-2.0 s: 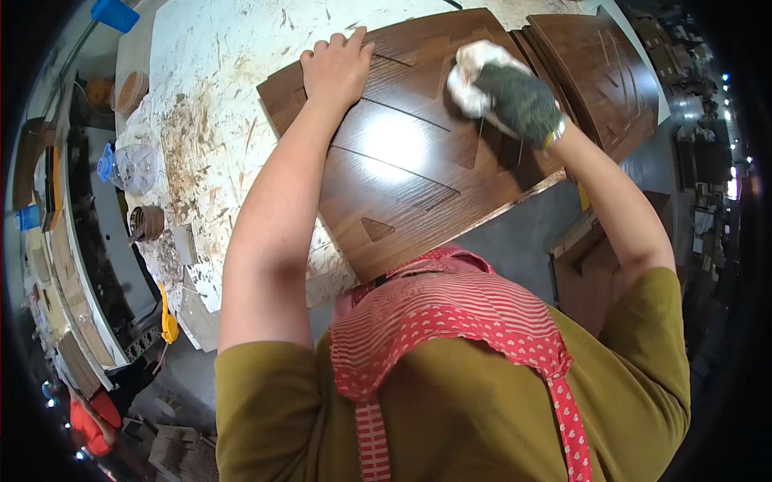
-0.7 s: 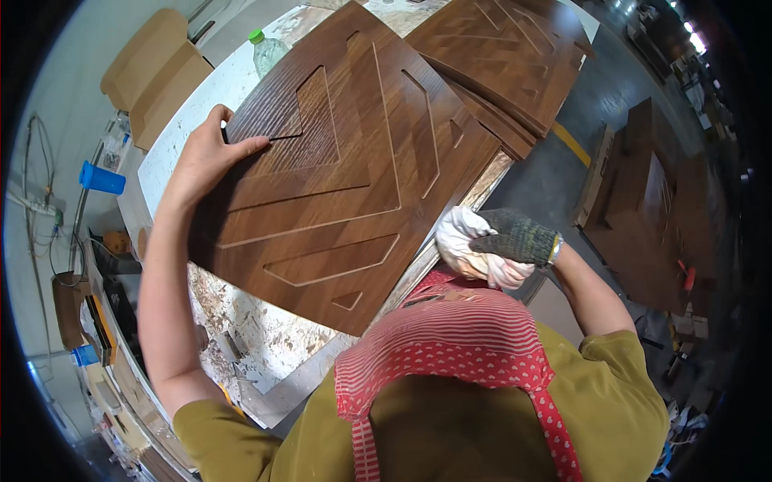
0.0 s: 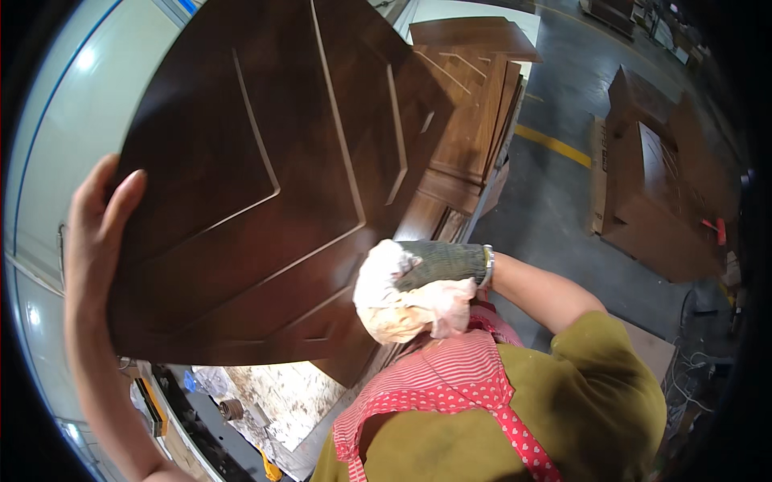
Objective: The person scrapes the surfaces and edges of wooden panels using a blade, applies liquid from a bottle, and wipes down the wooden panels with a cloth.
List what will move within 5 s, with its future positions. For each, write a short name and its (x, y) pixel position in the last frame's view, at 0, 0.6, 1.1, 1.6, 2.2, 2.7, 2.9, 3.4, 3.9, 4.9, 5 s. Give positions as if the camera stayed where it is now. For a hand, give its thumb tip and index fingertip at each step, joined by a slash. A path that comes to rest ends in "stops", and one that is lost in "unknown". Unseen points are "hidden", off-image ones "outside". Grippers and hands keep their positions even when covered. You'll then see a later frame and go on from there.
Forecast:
stained white cloth: (401, 299) (511, 151) (473, 59) (445, 76) (501, 72) (494, 101) (523, 72) (493, 74) (500, 50) (318, 164) (307, 179)
brown grooved wooden panel: (283, 193) (430, 115) stops
left hand: (137, 170)/(132, 174) (365, 94)/(354, 109) (390, 106)/(381, 92) (389, 104)/(384, 92) (388, 105)/(380, 92) (387, 105)/(381, 92) (386, 108)/(380, 95) (381, 113)/(375, 99) (325, 119)/(320, 116) (269, 321)/(254, 320) (284, 325)/(268, 319)
right hand: (409, 284)/(389, 264) (514, 132)/(502, 134) (477, 64)/(477, 66) (457, 82)/(457, 81) (512, 60)/(504, 55) (517, 119)/(508, 109) (535, 84)/(524, 72) (514, 72)/(510, 64) (514, 48)/(506, 37) (336, 154)/(319, 143) (312, 172)/(300, 167)

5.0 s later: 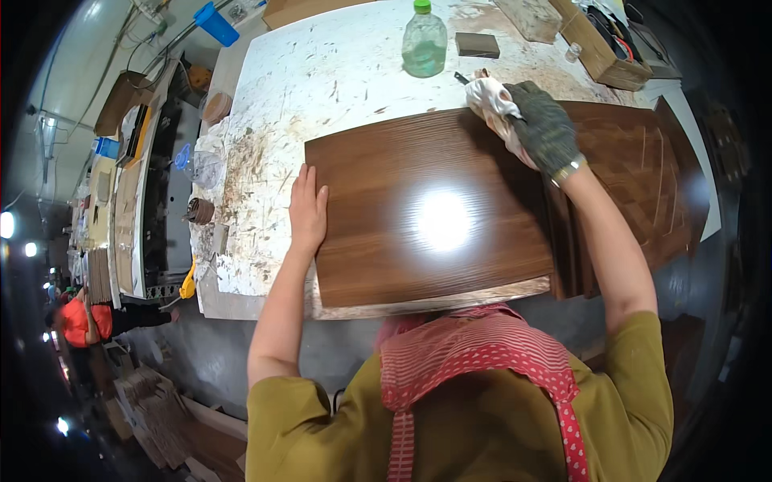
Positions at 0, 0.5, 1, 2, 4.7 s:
stained white cloth: (495, 108) (422, 145) (319, 167) (506, 117) (547, 266)
brown grooved wooden panel: (428, 211) (428, 211) (428, 211) (428, 211) (425, 236)
left hand: (322, 189)/(312, 169) (304, 179)/(313, 168) (266, 164)/(286, 159) (408, 125)/(408, 120) (406, 136)/(390, 133)
right hand: (506, 110)/(501, 92) (415, 161)/(406, 155) (337, 173)/(327, 164) (503, 136)/(503, 123) (541, 270)/(538, 256)

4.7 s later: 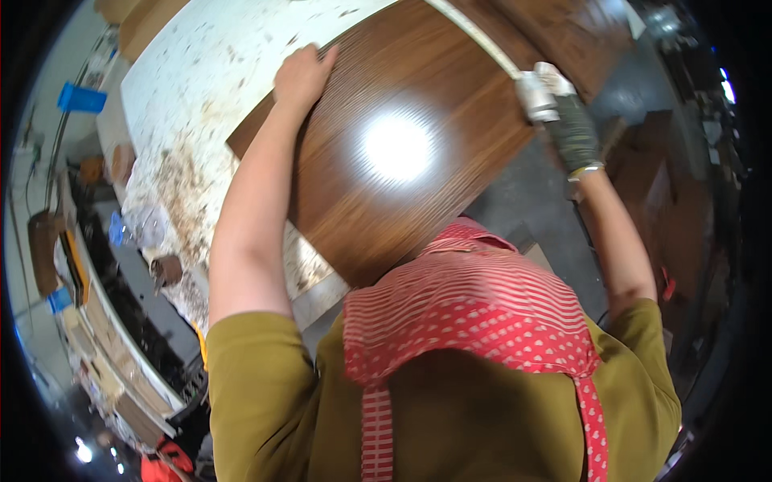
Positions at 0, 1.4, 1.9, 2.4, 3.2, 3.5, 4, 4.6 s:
stained white cloth: (542, 92) hidden (561, 158) (321, 92) (296, 77) (232, 114) (205, 87) (245, 176)
brown grooved wooden panel: (404, 139) (410, 164) (387, 140) (387, 140) (387, 140) (387, 140) (387, 140) (379, 137)
left hand: (336, 49)/(314, 60) (482, 262)/(506, 215) (346, 170)/(314, 144) (258, 175)/(232, 170) (276, 201)/(259, 192) (277, 198)/(263, 190) (319, 253)/(292, 246) (368, 277)/(359, 269)
right hand: (540, 96)/(527, 89) (511, 197)/(491, 182) (574, 147)/(557, 129) (333, 87)/(312, 79) (301, 114)/(288, 96) (254, 112)/(241, 100) (210, 92)/(214, 86) (285, 189)/(272, 186)

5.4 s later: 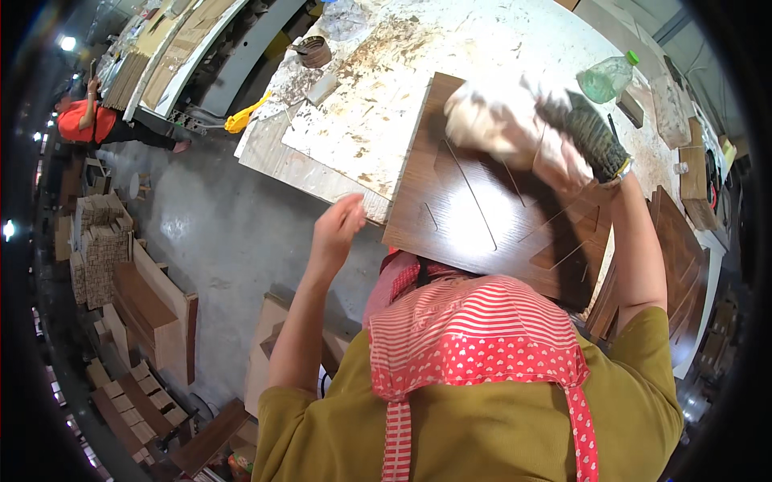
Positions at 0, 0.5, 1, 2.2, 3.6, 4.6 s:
stained white cloth: (507, 127) (417, 111) (468, 66) (535, 124) stops
left hand: (370, 218)/(368, 201) (420, 161)/(406, 141) (422, 167)/(408, 140) (430, 84)/(433, 83) (424, 80)/(426, 84) (423, 80)/(428, 86)
right hand: (534, 122)/(525, 117) (445, 119)/(439, 103) (482, 75)/(492, 80) (547, 131)/(555, 127) stops

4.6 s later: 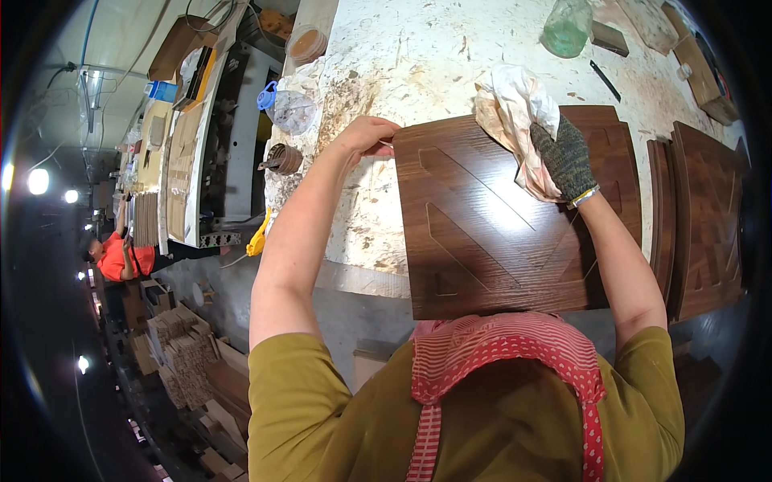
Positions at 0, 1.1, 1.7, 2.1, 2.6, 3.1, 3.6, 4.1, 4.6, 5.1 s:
stained white cloth: (519, 123) (524, 122) (414, 153) (594, 181) (566, 229) (568, 242) stops
thin black scraper blade: (606, 81) (606, 81) (606, 81) (606, 81) (602, 88) (613, 94) (619, 175) (453, 135) (438, 108) (412, 116)
left hand: (393, 132)/(402, 133) (398, 131)/(402, 134) (425, 177)/(414, 153) (431, 161)/(436, 148) (596, 84)/(599, 81) (616, 97)/(612, 91) (616, 176)/(609, 174) (427, 202)/(398, 176) (434, 201)/(407, 174) (435, 202)/(408, 175)
right hand: (534, 128)/(540, 113) (536, 128)/(544, 117) (427, 162)/(424, 140) (604, 194)/(607, 182) (616, 260)/(621, 231) (647, 233)/(652, 218) (615, 190)/(614, 186) (469, 129)/(471, 125) (444, 120)/(450, 117) (428, 114)/(433, 112)

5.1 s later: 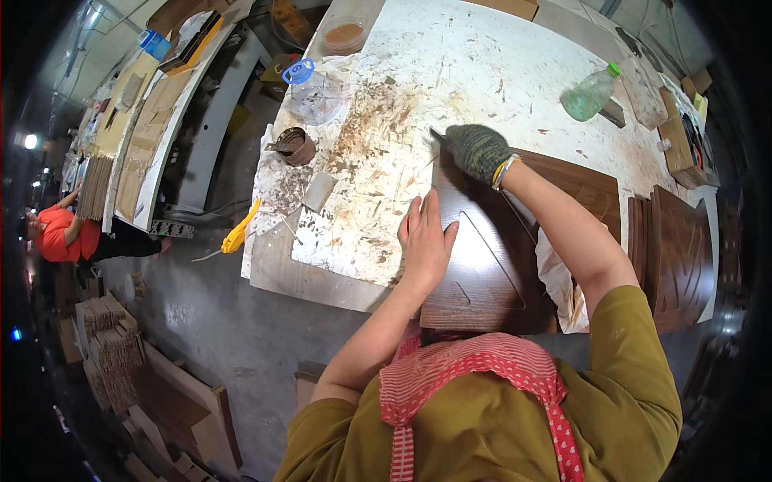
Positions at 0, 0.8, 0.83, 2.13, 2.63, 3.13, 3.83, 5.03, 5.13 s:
thin black scraper blade: (439, 137) (455, 119) (452, 123) (507, 117) (499, 115) (500, 115) (505, 118) (446, 160) (433, 187)
left hand: (454, 225)/(430, 194) (453, 226)/(429, 194) (455, 226)/(431, 193) (430, 223)/(414, 194) (414, 152)/(417, 152) (416, 154)/(418, 152) (422, 227)/(408, 210) (451, 266)/(433, 233) (451, 266)/(434, 233)
right hand: (457, 140)/(459, 139) (454, 140)/(454, 137) (458, 134)/(456, 129) (513, 128)/(512, 130) (500, 132)/(499, 129) (500, 131)/(501, 126) (506, 132)/(507, 132) (465, 173)/(462, 166) (458, 195)/(455, 188)

